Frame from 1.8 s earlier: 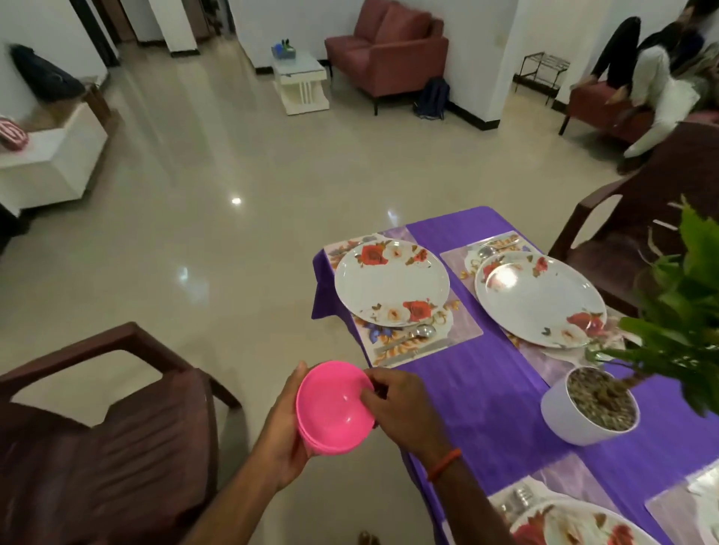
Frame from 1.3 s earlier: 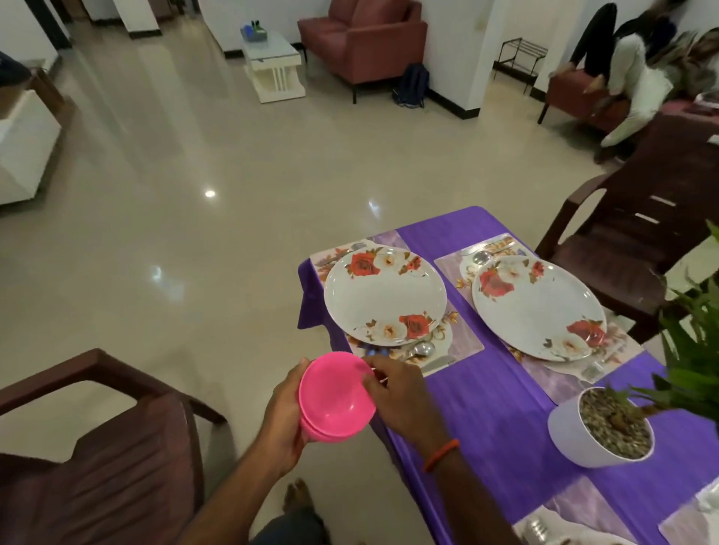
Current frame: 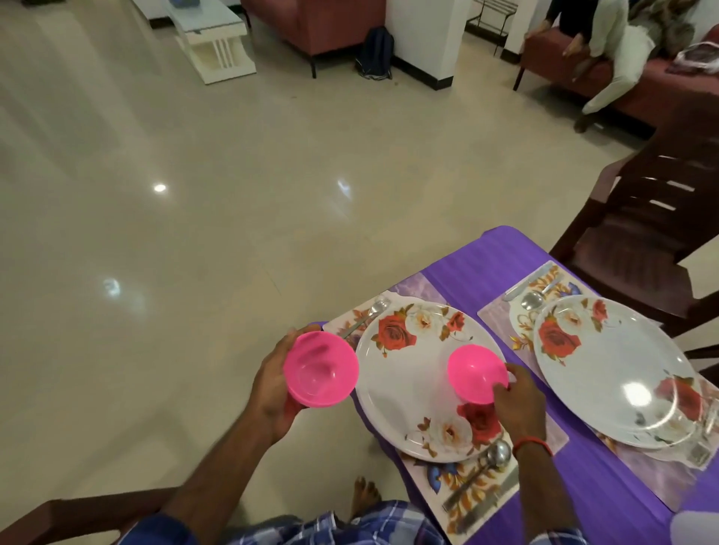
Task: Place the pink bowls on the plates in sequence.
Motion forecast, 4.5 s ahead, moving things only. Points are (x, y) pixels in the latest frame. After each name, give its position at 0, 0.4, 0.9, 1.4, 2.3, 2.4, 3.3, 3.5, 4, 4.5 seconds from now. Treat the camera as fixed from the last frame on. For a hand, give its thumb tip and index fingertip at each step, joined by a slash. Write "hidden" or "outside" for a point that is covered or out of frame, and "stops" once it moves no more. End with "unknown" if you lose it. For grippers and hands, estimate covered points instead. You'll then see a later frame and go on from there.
pink plastic bowl: (321, 369) (306, 333) (241, 262) (252, 222) (327, 144) (338, 136) (435, 97) (465, 93) (522, 96) (590, 95)
left hand: (297, 332)/(320, 331) (287, 301)/(307, 301) (214, 225)/(243, 236) (232, 201)/(245, 204) (317, 130)/(322, 134) (330, 122)/(334, 126) (427, 95)/(430, 104) (459, 89)/(461, 96) (521, 97)/(523, 107) (589, 108)/(590, 115)
right hand: (500, 388)/(504, 369) (445, 320)/(460, 304) (258, 260)/(262, 240) (270, 218)/(277, 207) (340, 141)/(348, 141) (351, 132)/(359, 132) (450, 102)/(457, 107) (479, 96)/(486, 102) (536, 110)/(541, 116) (594, 121)/(600, 125)

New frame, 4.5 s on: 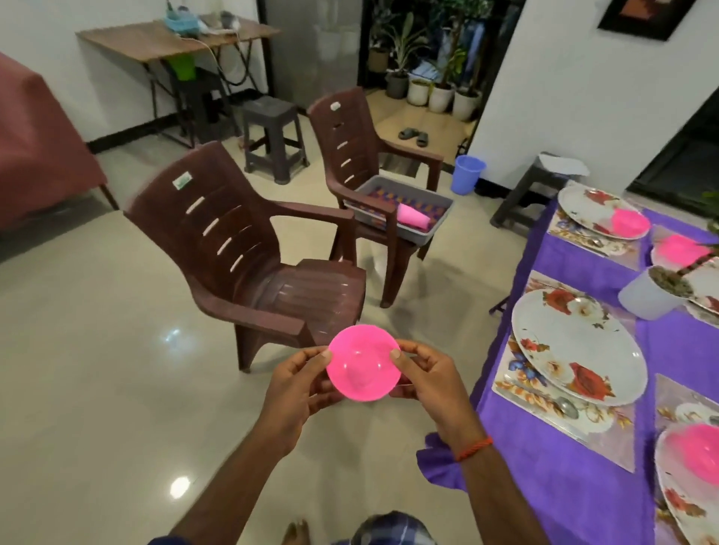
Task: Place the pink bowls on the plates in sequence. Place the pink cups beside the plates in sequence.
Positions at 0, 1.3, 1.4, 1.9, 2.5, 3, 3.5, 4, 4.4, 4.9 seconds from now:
pink plastic bowl: (364, 362) (483, 290) (498, 291) (554, 325) (602, 396) (628, 418) stops
left hand: (329, 356)/(333, 353) (473, 256)/(473, 256) (481, 247)/(482, 246) (504, 230)/(508, 232) (528, 229)/(532, 232) (524, 200)/(526, 205) (468, 158)/(469, 165) (433, 155)/(431, 159) (417, 162)/(413, 164) (404, 179)/(398, 184)
right hand: (392, 354)/(390, 344) (508, 284)/(518, 274) (521, 281)/(532, 272) (572, 311)/(583, 306) (630, 383)/(627, 381) (612, 291)/(627, 298) (489, 182)/(497, 177) (448, 164)/(452, 161) (425, 172)/(427, 170) (407, 197)/(408, 193)

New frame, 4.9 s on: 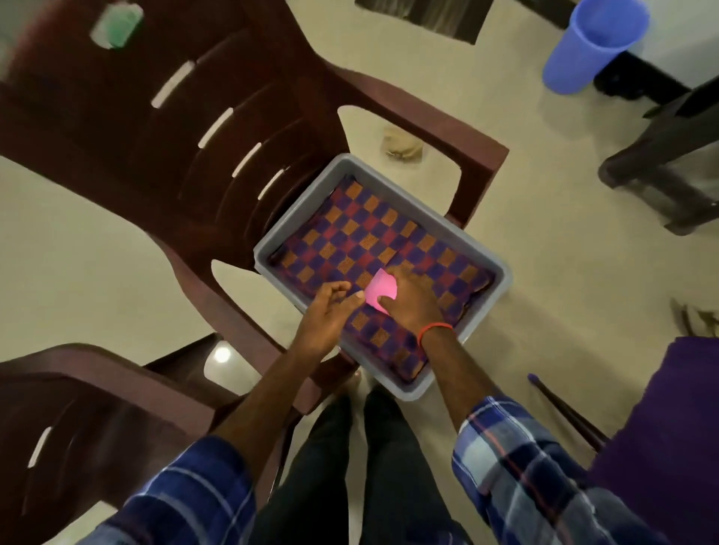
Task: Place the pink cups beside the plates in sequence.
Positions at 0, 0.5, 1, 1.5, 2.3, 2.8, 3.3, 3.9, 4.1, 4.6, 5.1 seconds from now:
translucent pink cup: (383, 291) (386, 303) (398, 297) (492, 448) outside outside outside outside outside outside outside
left hand: (360, 293)/(351, 288) (360, 298)/(351, 291) (441, 325)/(414, 232) outside/(629, 422) outside outside outside outside outside outside outside
right hand: (380, 299)/(391, 269) (370, 320)/(382, 269) (438, 275)/(458, 258) outside unknown

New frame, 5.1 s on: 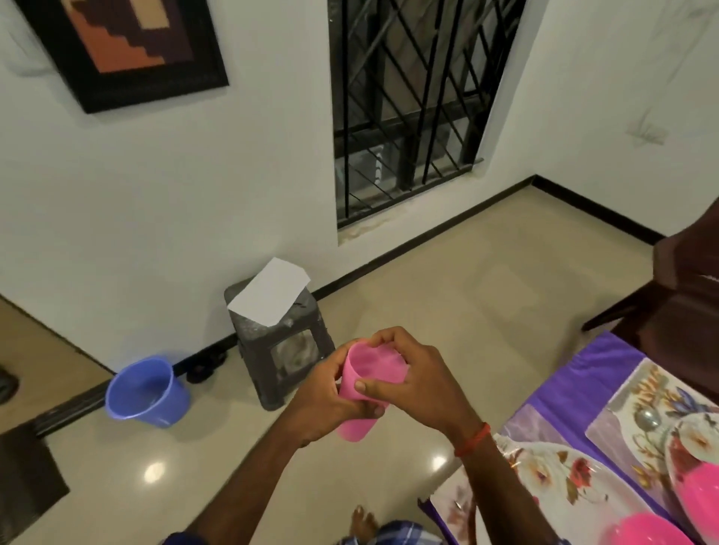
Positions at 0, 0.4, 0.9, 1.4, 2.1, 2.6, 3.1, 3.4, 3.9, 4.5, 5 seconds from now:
translucent pink cup: (377, 363) (412, 302) (447, 224) (509, 284) (681, 381) (667, 385) (678, 345) (678, 345) hidden hidden hidden
translucent pink cup: (359, 402) (384, 331) (406, 271) (433, 267) (534, 283) (565, 285) (627, 258) (653, 240) (705, 248) outside outside
left hand: (387, 412)/(373, 345) (406, 350)/(397, 295) (415, 286)/(425, 249) (447, 259)/(458, 251) (568, 273)/(569, 273) (600, 278)/(603, 280) (658, 255)/(668, 258) (681, 240)/(699, 240) outside outside outside
right hand: (354, 384)/(370, 341) (395, 315)/(421, 287) (473, 231)/(501, 242) (537, 301)/(570, 318) (674, 399)/outside (631, 391)/(707, 430) outside outside outside outside outside

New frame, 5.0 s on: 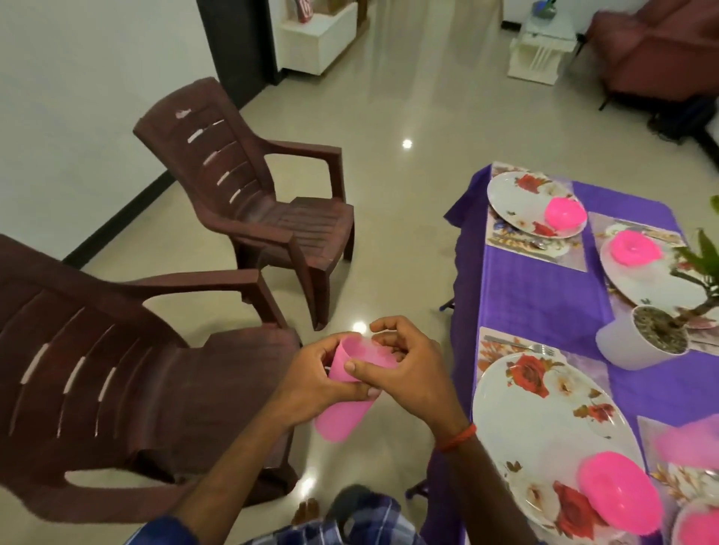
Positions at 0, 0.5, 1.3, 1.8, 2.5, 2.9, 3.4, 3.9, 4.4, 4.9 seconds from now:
translucent pink cup: (366, 354) (429, 280) (484, 219) (492, 177) (596, 231) (583, 239) stops
translucent pink cup: (348, 399) (407, 311) (457, 230) (453, 186) (501, 146) (504, 140) (489, 108) (499, 83) (526, 66) (553, 60)
left hand: (374, 394)/(363, 342) (438, 308)/(427, 267) (481, 228)/(482, 204) (475, 180)/(479, 172) (520, 136)/(515, 138) (522, 132)/(518, 133) (502, 105)/(506, 98) (498, 88)/(504, 79) (522, 73)/(528, 67) (544, 64)/(557, 62)
right hand: (347, 363)/(373, 325) (418, 276)/(443, 257) (481, 206)/(502, 193) (505, 155)/(526, 156) (582, 216)/(626, 213) (568, 216)/(614, 219) (511, 83)/(520, 90) (504, 72)/(519, 70) (534, 54)/(546, 56) (556, 55)/(573, 54)

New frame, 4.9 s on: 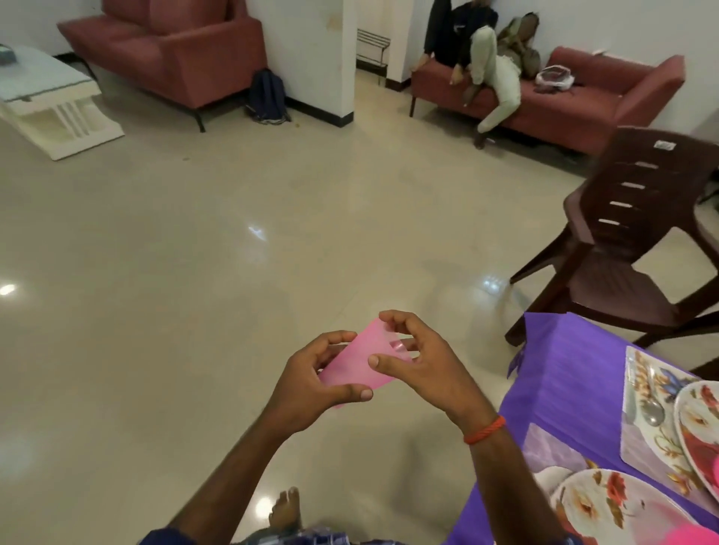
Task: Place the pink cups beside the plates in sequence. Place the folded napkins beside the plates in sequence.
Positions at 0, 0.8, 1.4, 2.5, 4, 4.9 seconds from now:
translucent pink cup: (363, 360) (416, 264) (518, 237) (670, 356) hidden hidden
left hand: (372, 394)/(355, 339) (411, 287)/(417, 256) (504, 249)/(515, 232) (614, 238)/(630, 237) outside outside
right hand: (370, 359)/(380, 316) (427, 268)/(450, 245) (527, 236)/(557, 232) (653, 341)/outside outside outside

